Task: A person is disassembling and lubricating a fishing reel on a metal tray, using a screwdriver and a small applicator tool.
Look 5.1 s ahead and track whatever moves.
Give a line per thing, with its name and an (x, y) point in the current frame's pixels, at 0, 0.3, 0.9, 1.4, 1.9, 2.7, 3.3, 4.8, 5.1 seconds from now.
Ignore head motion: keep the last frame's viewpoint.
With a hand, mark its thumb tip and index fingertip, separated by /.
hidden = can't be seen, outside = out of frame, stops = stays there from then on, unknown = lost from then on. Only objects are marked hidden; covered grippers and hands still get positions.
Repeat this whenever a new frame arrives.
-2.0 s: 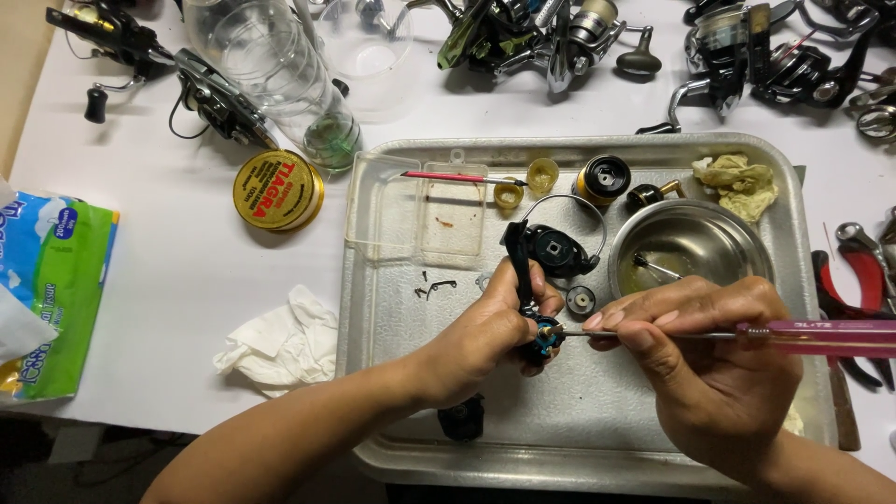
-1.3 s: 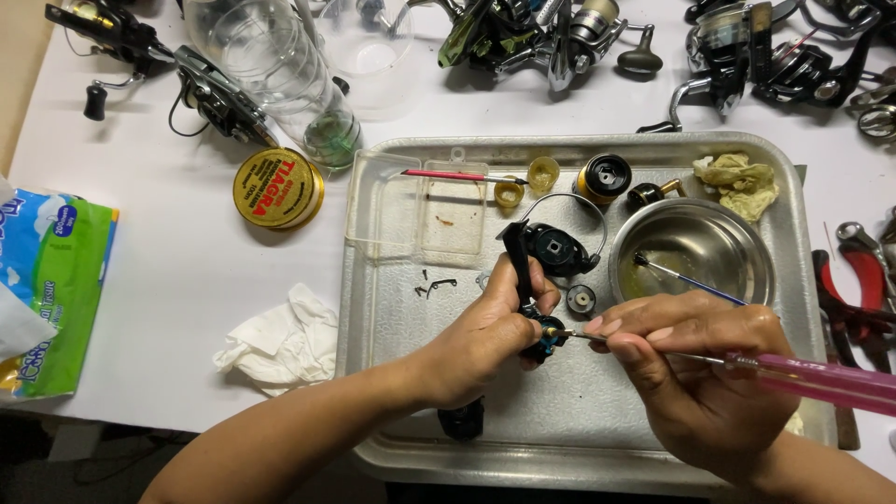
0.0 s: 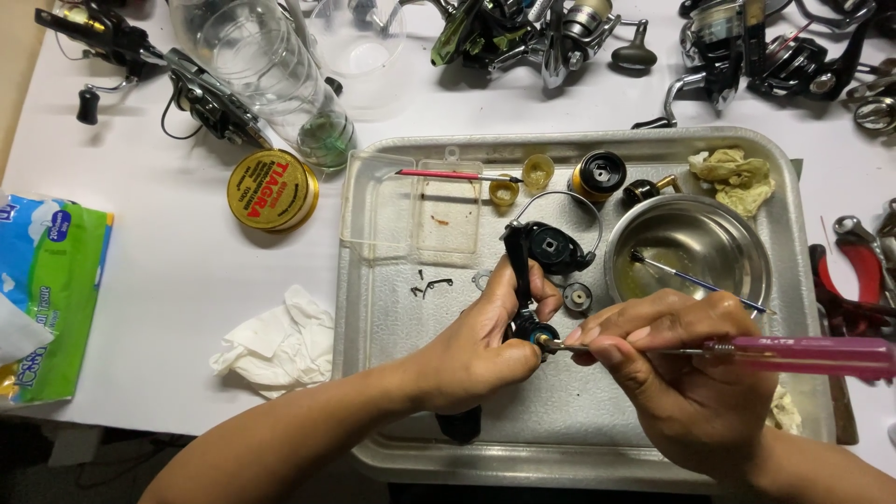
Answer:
black fishing reel body: (529, 322) (525, 321) (527, 325) (532, 324) (530, 325) (534, 328) (536, 328) (472, 250) (475, 240)
pink-handled screwdriver: (728, 351) (716, 363) (712, 369) (705, 352) (693, 409) (710, 375) (670, 360) (578, 352) (541, 380)
left hand: (527, 350)/(541, 305) (520, 342)/(533, 302) (526, 345)/(539, 303) (531, 346)/(542, 306) (530, 346)/(543, 307) (528, 343)/(542, 310) (538, 346)/(547, 321) (465, 246)/(470, 221) (466, 225)/(467, 214)
right hand: (601, 351)/(643, 336) (590, 361)/(631, 349) (593, 361)/(636, 351) (596, 348)/(643, 338) (579, 362)/(629, 368) (592, 354)/(638, 351) (567, 346)/(619, 342) (588, 394)/(569, 346) (561, 406)/(538, 372)

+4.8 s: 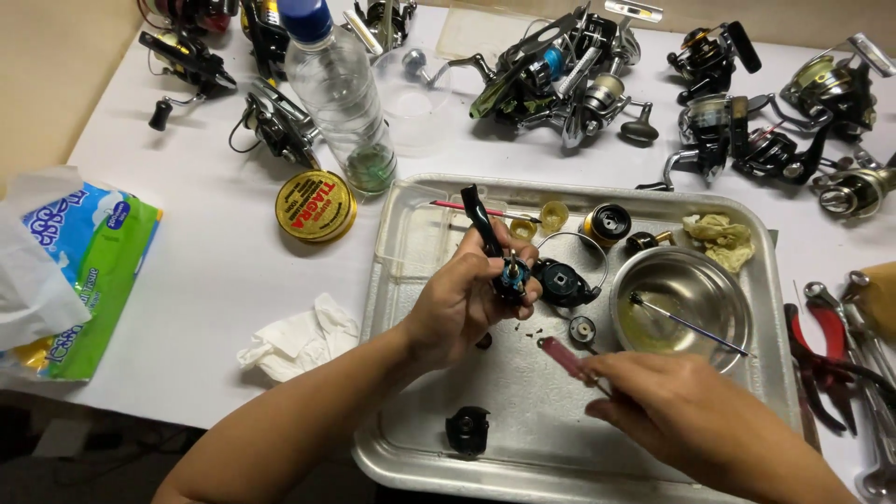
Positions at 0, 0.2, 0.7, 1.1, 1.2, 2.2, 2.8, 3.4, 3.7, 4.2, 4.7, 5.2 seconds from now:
black fishing reel body: (507, 272) (507, 264) (506, 260) (503, 256) (506, 257) (478, 268) (450, 237) (444, 240) (455, 249) (479, 266) (467, 253) (472, 253)
pink-handled screwdriver: (585, 375) (548, 401) (542, 418) stops
small red applicator brush: (480, 210) (480, 210) (480, 210) (480, 210) (480, 210) (480, 210) (480, 210) (479, 213) (478, 211) (630, 161) (573, 188) (543, 211)
left hand: (502, 267)/(507, 247) (501, 251)/(502, 242) (497, 243)/(505, 240) (492, 239)/(513, 240) (494, 239)/(519, 239) (470, 261)/(495, 246) (435, 229)/(447, 217) (430, 229)/(432, 209) (447, 237)/(448, 215) (474, 257)/(483, 233) (461, 244)/(464, 224) (464, 243)/(465, 224)
right hand: (594, 412)/(579, 368) (567, 425)/(547, 392) (558, 452)/(548, 409) outside outside unknown

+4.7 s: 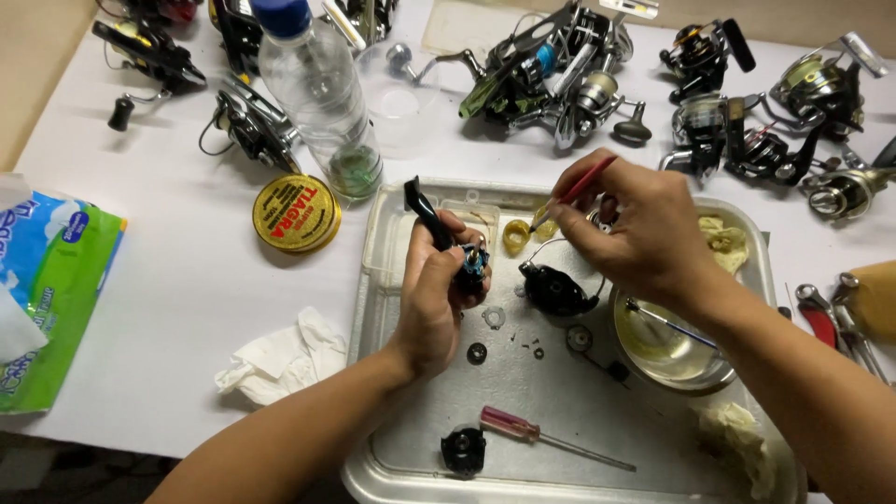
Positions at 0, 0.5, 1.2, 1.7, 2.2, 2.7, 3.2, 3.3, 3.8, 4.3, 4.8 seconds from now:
black fishing reel body: (468, 262) (473, 261) (496, 285) (504, 300) (506, 304) (507, 306) (508, 305) (508, 305) (511, 310) stops
small red applicator brush: (577, 190) (540, 213) (647, 245) (600, 284) (591, 298) (589, 297) (588, 312) (593, 308) (593, 289) (598, 299) (601, 314)
left hand: (462, 252)/(464, 230) (465, 251)/(465, 230) (496, 271)/(504, 253) (507, 285)/(515, 263) (508, 288)/(519, 265) (509, 286)/(521, 266) (508, 272)/(520, 264) (508, 273)/(521, 264) (517, 281)/(530, 273) stops
right hand: (557, 210)/(563, 201) (536, 230)/(530, 213) (611, 266)/(615, 247) (567, 293)/(572, 289) (557, 302)/(565, 294) (562, 299)/(567, 293) (552, 313)/(558, 307) (554, 309)/(563, 304) (553, 300)/(559, 293) (558, 302)/(568, 299) (560, 313)/(567, 316)

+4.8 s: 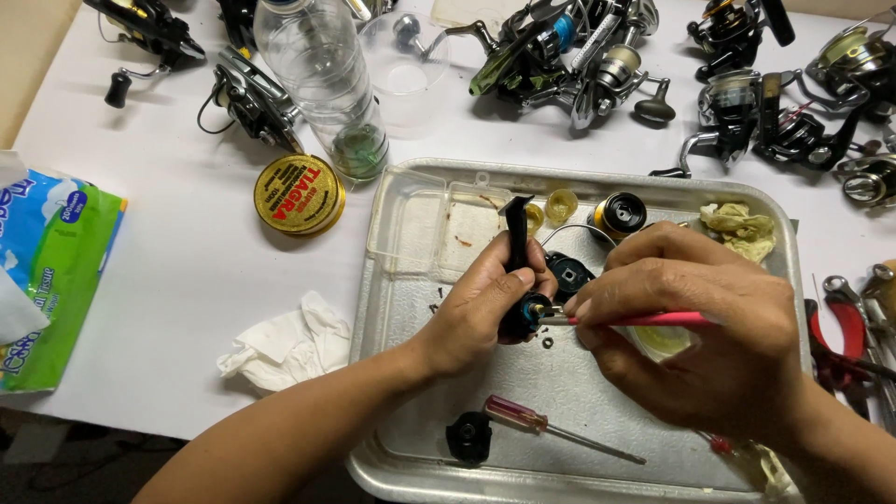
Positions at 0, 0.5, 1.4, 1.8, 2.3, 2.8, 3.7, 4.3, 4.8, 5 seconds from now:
black fishing reel body: (524, 305) (487, 279) (492, 281) (502, 283) (513, 288) (514, 291) (517, 295) (520, 297) stops
small red applicator brush: (629, 319) (638, 182) (572, 211) (626, 173) (649, 311) (613, 328) (635, 315) (632, 312) (631, 315) (624, 327)
left hand: (530, 271)/(542, 268) (488, 254)/(496, 245) (496, 254)/(504, 242) (503, 256)/(510, 247) (513, 259)/(520, 257) (515, 260)/(520, 257) (518, 262)/(524, 259) (522, 266)/(529, 263) stops
right hand: (577, 311)/(584, 314) (610, 193)/(612, 188) (556, 218)/(551, 206) (601, 190)/(600, 175) (609, 315)/(641, 304) (577, 316)/(587, 317) (590, 313)/(606, 309) (588, 311)/(597, 307) (589, 313)/(598, 313) (577, 318)/(590, 325)

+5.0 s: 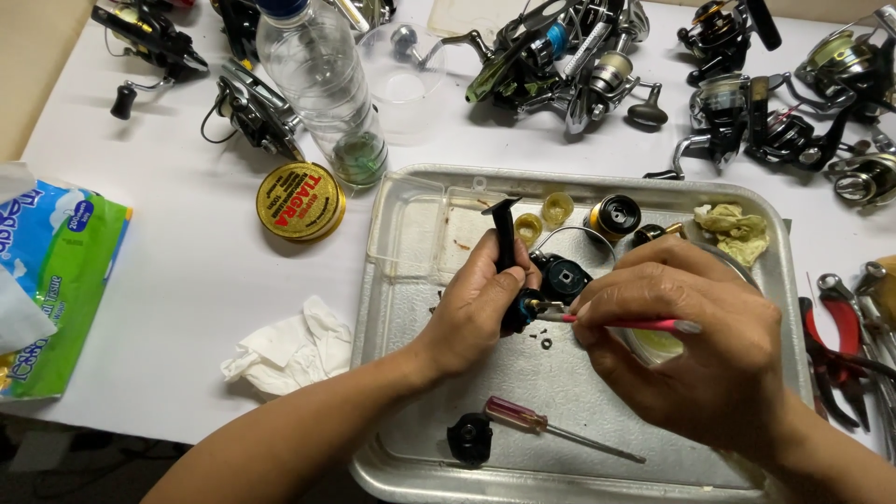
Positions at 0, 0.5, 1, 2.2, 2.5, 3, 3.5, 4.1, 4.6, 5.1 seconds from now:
black fishing reel body: (519, 301) (524, 306) (520, 301) (489, 270) (489, 268) (488, 268) (489, 268) (491, 271) (511, 290) (518, 301)
small red applicator brush: (616, 322) (623, 308) (618, 320) (569, 214) (568, 216) (568, 212) (570, 209) (572, 176) (686, 249) (654, 292)
left hand: (522, 269)/(531, 265) (526, 275)/(536, 273) (522, 269)/(532, 264) (480, 246)/(487, 241) (482, 244)/(489, 242) (479, 243)/(487, 241) (480, 245)/(486, 240) (483, 245)/(489, 237) (510, 259)/(519, 257) (522, 271)/(533, 265)
right hand: (571, 315)/(584, 322) (576, 307)/(589, 304) (574, 317)/(585, 319) (560, 225)/(556, 208) (556, 227)/(556, 210) (560, 219)/(561, 211) (556, 215)/(557, 209) (565, 184)/(565, 173) (680, 250)/(695, 235) (630, 297)/(646, 289)

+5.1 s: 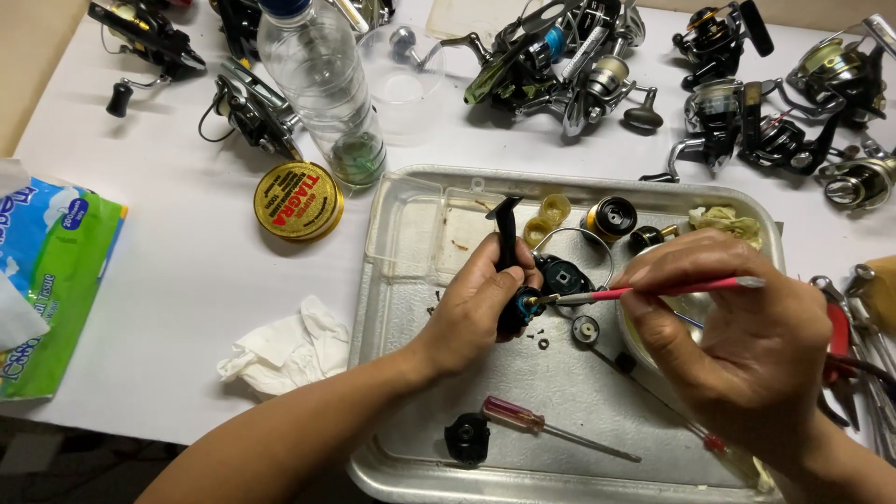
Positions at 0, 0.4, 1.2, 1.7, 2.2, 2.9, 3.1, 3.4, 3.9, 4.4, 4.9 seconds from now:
black fishing reel body: (517, 300) (521, 304) (525, 309) (524, 310) (525, 312) (528, 310) stops
small red applicator brush: (652, 290) (629, 298) (627, 291) (613, 314) (629, 320) (633, 326) (644, 333) (631, 331) (624, 340) (624, 335) (645, 329)
left hand: (521, 270)/(531, 265) (525, 272)/(535, 270) (530, 276)/(541, 276) (530, 280)/(542, 279) (531, 279)/(542, 277) (533, 279)/(541, 277) (538, 279)/(539, 281) (538, 279)/(539, 283) (538, 278)/(538, 278) stops
right hand: (629, 295)/(644, 287) (600, 298)/(608, 292) (599, 289)/(607, 284) (578, 312)/(586, 315) (602, 324)/(607, 315) (601, 325)/(611, 319) (607, 330)/(619, 322) (595, 324)/(605, 319) (589, 318)/(601, 326) (590, 318)/(601, 326) (610, 327)/(623, 322)

